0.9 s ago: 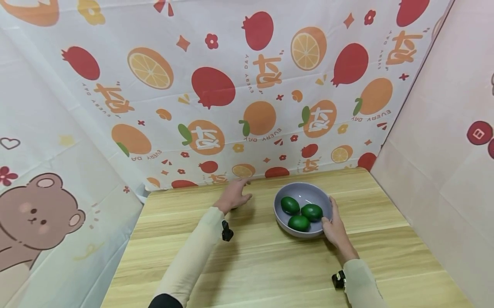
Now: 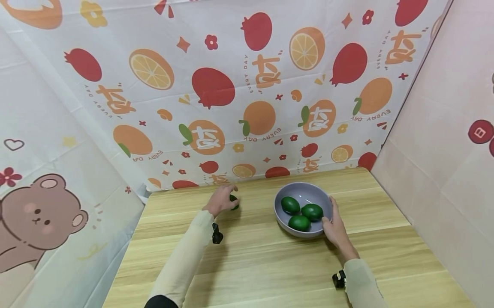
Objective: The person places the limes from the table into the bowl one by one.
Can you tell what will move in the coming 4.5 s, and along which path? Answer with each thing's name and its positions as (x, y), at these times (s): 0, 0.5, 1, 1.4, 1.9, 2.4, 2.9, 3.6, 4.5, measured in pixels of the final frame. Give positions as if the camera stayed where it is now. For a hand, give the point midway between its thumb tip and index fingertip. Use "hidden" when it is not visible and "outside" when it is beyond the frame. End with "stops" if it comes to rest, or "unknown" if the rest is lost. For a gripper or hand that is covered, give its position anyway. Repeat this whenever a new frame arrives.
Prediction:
green lime: (232, 202) (232, 200) (233, 202) (233, 203) (232, 200) (233, 200) (235, 196) (241, 192) (252, 185)
left hand: (225, 197) (224, 201) (223, 203) (220, 204) (220, 202) (220, 201) (223, 197) (230, 192) (241, 186)

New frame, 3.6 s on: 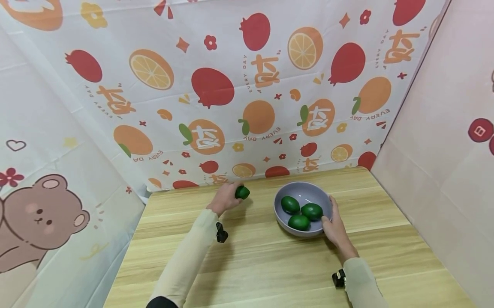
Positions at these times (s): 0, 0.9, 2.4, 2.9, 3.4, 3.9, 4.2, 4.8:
green lime: (242, 192) (252, 186) (279, 180) (288, 183) (296, 184) (302, 186) (305, 188) (306, 190)
left hand: (230, 193) (241, 187) (268, 182) (278, 184) (286, 185) (292, 187) (295, 189) (296, 191)

